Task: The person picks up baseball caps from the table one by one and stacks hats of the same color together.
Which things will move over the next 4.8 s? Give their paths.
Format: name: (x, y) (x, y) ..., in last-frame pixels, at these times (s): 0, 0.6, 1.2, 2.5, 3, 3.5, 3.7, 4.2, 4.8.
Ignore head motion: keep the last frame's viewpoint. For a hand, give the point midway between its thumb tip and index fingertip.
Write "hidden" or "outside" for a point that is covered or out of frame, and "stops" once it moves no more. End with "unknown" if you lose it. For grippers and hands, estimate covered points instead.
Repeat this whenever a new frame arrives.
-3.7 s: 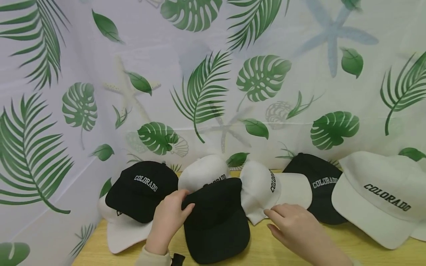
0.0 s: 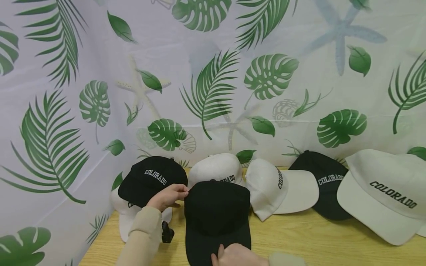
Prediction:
black COLORADO baseball cap: (152, 181) (152, 181) (152, 181) (152, 181) (154, 181) (155, 165) (168, 165) (199, 181) (212, 195)
left hand: (197, 189) (194, 186) (193, 183) (132, 186) (136, 183) (138, 174) (148, 174) (172, 189) (185, 207)
right hand: (221, 253) (223, 253) (225, 251) (242, 228) (247, 226) (248, 226) (248, 224) (249, 224) (242, 221)

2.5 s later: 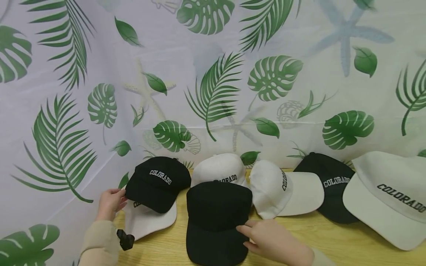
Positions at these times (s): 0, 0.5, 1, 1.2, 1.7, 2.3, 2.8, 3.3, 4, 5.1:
black COLORADO baseball cap: (158, 183) (158, 181) (160, 166) (173, 166) (202, 182) (215, 196) (220, 209) (218, 218) (217, 226) (216, 227)
left hand: (138, 186) (141, 183) (143, 175) (153, 174) (176, 190) (189, 208) (201, 219) (200, 223) stops
right hand: (245, 230) (250, 227) (252, 227) (252, 226) (252, 226) (246, 223) (241, 228) (239, 234) (241, 220) (243, 192)

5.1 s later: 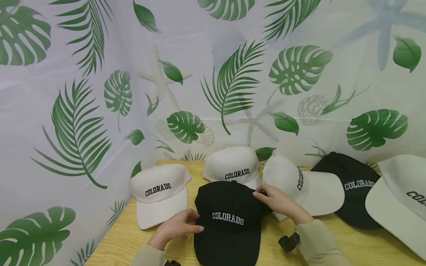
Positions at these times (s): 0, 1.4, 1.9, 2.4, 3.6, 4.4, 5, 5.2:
black COLORADO baseball cap: (228, 223) (223, 224) (217, 222) (218, 222) (215, 220) (214, 216) (212, 214) (211, 214)
left hand: (209, 216) (205, 212) (202, 208) (202, 208) (206, 226) (201, 215) (191, 205) (189, 206)
right hand: (257, 189) (254, 184) (249, 185) (259, 189) (258, 179) (257, 178) (259, 177) (259, 175)

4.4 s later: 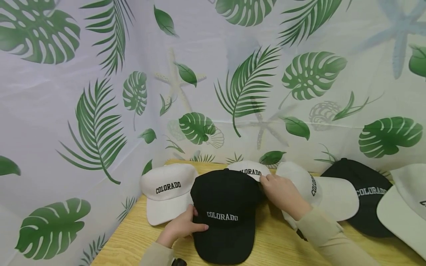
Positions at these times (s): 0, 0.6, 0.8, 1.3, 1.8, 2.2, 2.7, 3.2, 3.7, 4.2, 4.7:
black COLORADO baseball cap: (224, 216) (222, 214) (221, 214) (223, 219) (230, 215) (236, 214) (234, 214) (230, 208) (231, 207) stops
white COLORADO baseball cap: (248, 172) (250, 172) (251, 170) (253, 161) (263, 140) (281, 146) (313, 187) (314, 217) (309, 228) (310, 231) (310, 231)
left hand: (210, 214) (200, 204) (198, 205) (199, 206) (207, 204) (218, 209) (216, 207) (213, 205) (216, 204) (266, 227) (273, 197)
right hand: (267, 180) (268, 180) (269, 177) (280, 166) (300, 157) (325, 161) (362, 200) (349, 251) outside (324, 243) (327, 193)

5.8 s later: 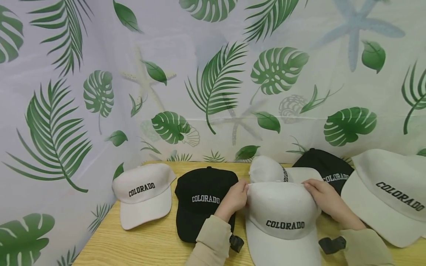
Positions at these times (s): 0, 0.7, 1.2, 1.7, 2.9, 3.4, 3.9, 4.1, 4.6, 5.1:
white COLORADO baseball cap: (283, 226) (284, 226) (286, 226) (287, 228) (291, 221) (288, 221) (291, 225) (298, 239) stops
white COLORADO baseball cap: (283, 173) (283, 173) (281, 174) (281, 174) (336, 149) (342, 155) (335, 159) (331, 162) (336, 161) (317, 187)
left hand: (253, 183) (262, 185) (276, 197) (279, 202) (278, 192) (272, 192) (272, 191) (282, 186) (274, 178) (259, 183)
right hand: (302, 179) (318, 176) (318, 172) (309, 179) (363, 170) (371, 177) unknown

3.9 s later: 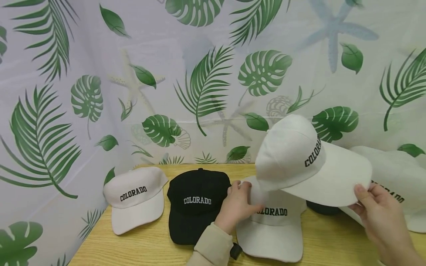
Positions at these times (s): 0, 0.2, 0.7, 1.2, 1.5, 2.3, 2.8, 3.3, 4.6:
white COLORADO baseball cap: (272, 219) (270, 230) (270, 230) (270, 230) (270, 230) (270, 230) (270, 230) hidden hidden
white COLORADO baseball cap: (309, 157) (306, 159) (291, 158) (282, 182) (282, 202) (274, 201) (272, 212) (274, 216) (270, 215)
left hand: (262, 190) (270, 184) (262, 176) (249, 182) (247, 184) (249, 193) (255, 202) (254, 209) (243, 221)

